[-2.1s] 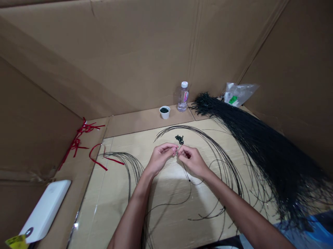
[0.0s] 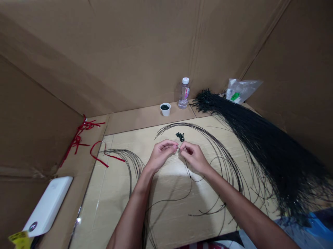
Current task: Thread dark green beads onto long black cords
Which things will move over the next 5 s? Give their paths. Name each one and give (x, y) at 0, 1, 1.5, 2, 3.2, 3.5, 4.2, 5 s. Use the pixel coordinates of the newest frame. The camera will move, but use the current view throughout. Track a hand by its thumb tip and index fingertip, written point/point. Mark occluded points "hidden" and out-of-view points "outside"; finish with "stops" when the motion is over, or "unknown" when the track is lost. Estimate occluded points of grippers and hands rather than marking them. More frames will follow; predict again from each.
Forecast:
long black cord with beads: (190, 177) (189, 176) (189, 176) (188, 175) (186, 172) (186, 170) (187, 174) (184, 166)
dark green bead: (178, 146) (178, 146) (178, 146) (178, 147) (178, 146) (178, 146) (178, 147) (178, 153)
left hand: (178, 147)/(178, 146) (179, 148)/(178, 145) (179, 147)/(179, 146) (179, 148)/(179, 147) (178, 146)/(178, 147) (179, 147)/(176, 146) (179, 148)/(178, 148) (170, 142)/(170, 140)
right hand: (181, 153)/(183, 155) (180, 152)/(180, 155) (178, 150)/(178, 155) (179, 150)/(178, 155) (178, 147)/(178, 151) (177, 147)/(178, 150) (176, 150)/(177, 151) (177, 152)/(179, 158)

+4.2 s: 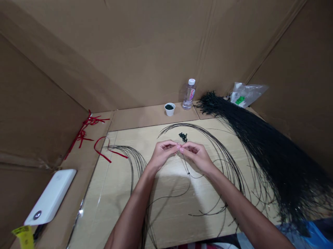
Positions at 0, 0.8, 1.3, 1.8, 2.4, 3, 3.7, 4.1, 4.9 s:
long black cord with beads: (189, 174) (186, 165) (185, 166) (184, 161) (184, 156) (186, 157) (184, 160) (184, 160) (186, 165)
dark green bead: (181, 147) (181, 153) (180, 156) hidden hidden hidden hidden hidden hidden
left hand: (182, 147)/(180, 148) (173, 141)/(173, 140) (173, 140)/(172, 139) (175, 141)/(176, 137) (188, 154)/(187, 155) (183, 145)/(182, 147) (181, 144)/(179, 145) stops
right hand: (179, 149)/(180, 150) (180, 151)/(181, 157) (180, 155)/(179, 161) (180, 152)/(182, 156) (187, 141)/(186, 148) (182, 146)/(184, 149) (183, 153)/(184, 158) (184, 148)/(184, 151) (182, 155)/(183, 159)

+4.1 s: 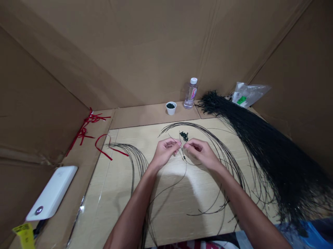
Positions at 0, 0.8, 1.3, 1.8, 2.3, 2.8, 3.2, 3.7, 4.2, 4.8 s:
long black cord with beads: (185, 159) (187, 164) (188, 166) (190, 170) (190, 168) (191, 170) (191, 175) (193, 177) stops
dark green bead: hidden hidden hidden hidden hidden (179, 137) (180, 142) (182, 143) stops
left hand: (183, 144)/(181, 145) (183, 144)/(180, 143) (184, 147)/(183, 147) (187, 149)/(186, 152) (177, 137)/(179, 137) (179, 136)/(180, 136) (181, 144)/(179, 141) (184, 144)/(183, 142) stops
right hand: (185, 147)/(184, 150) (183, 153)/(184, 157) (183, 150)/(183, 153) (184, 146)/(184, 147) (188, 143)/(188, 143) (189, 145)/(187, 145) (185, 149)/(184, 151) stops

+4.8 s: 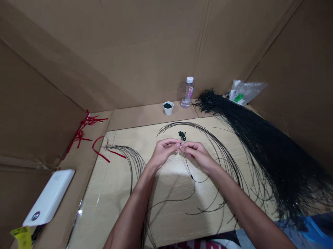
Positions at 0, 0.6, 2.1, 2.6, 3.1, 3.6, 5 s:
long black cord with beads: (192, 177) (191, 176) (190, 174) (190, 175) (189, 174) (190, 174) (187, 168)
dark green bead: (181, 144) (181, 144) (180, 145) (181, 144) (180, 145) (181, 145) (181, 154)
left hand: (182, 145)/(182, 143) (183, 145)/(182, 144) (182, 147)/(181, 143) (182, 146)/(182, 145) (182, 146)/(181, 145) (182, 147)/(181, 146) (176, 139)/(175, 142)
right hand: (181, 149)/(182, 152) (182, 148)/(183, 151) (179, 147)/(180, 150) (179, 147)/(180, 150) (179, 147)/(180, 150) (180, 147)/(181, 150) (182, 158)/(182, 159)

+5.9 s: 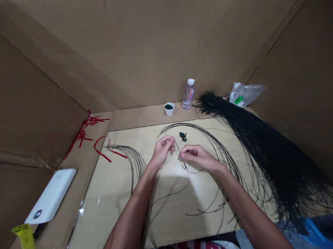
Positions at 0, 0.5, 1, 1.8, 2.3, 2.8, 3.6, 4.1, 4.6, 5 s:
long black cord with beads: (186, 167) (185, 161) (185, 158) (183, 157) (185, 160) (187, 162) (186, 165) (187, 166) stops
left hand: (175, 138)/(175, 141) (183, 145)/(181, 149) (186, 152)/(185, 154) (186, 150)/(185, 152) (186, 157)/(186, 157) (188, 158)/(187, 159) (191, 156)/(188, 158) (191, 156)/(189, 157) (185, 149)/(185, 148) (177, 138)/(179, 138)
right hand: (180, 156)/(181, 159) (182, 147)/(184, 150) (184, 143)/(185, 147) (186, 143)/(186, 144) (187, 141)/(186, 142) (188, 141)/(187, 142) (188, 140)/(187, 141) (188, 140)/(187, 142) stops

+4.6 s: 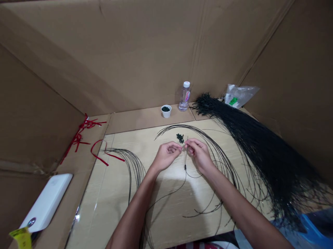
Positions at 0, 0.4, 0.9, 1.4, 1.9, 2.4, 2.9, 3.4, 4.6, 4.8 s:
long black cord with beads: (185, 167) (187, 169) (187, 170) (188, 176) (188, 178) (189, 178) stops
dark green bead: hidden hidden (179, 141) (176, 144) (177, 146) (178, 146) (178, 146) stops
left hand: (183, 150)/(183, 150) (175, 140)/(177, 139) (178, 142)/(180, 141) (176, 146)/(176, 143) (178, 147)/(177, 144) (179, 148)/(178, 145) stops
right hand: (187, 142)/(187, 144) (187, 143)/(187, 145) (186, 144)/(186, 146) (180, 150)/(182, 154) (178, 151)/(179, 155) (180, 153)/(180, 155) (180, 153)/(180, 156) (180, 152)/(181, 156) (182, 151)/(184, 155) (183, 150)/(184, 155)

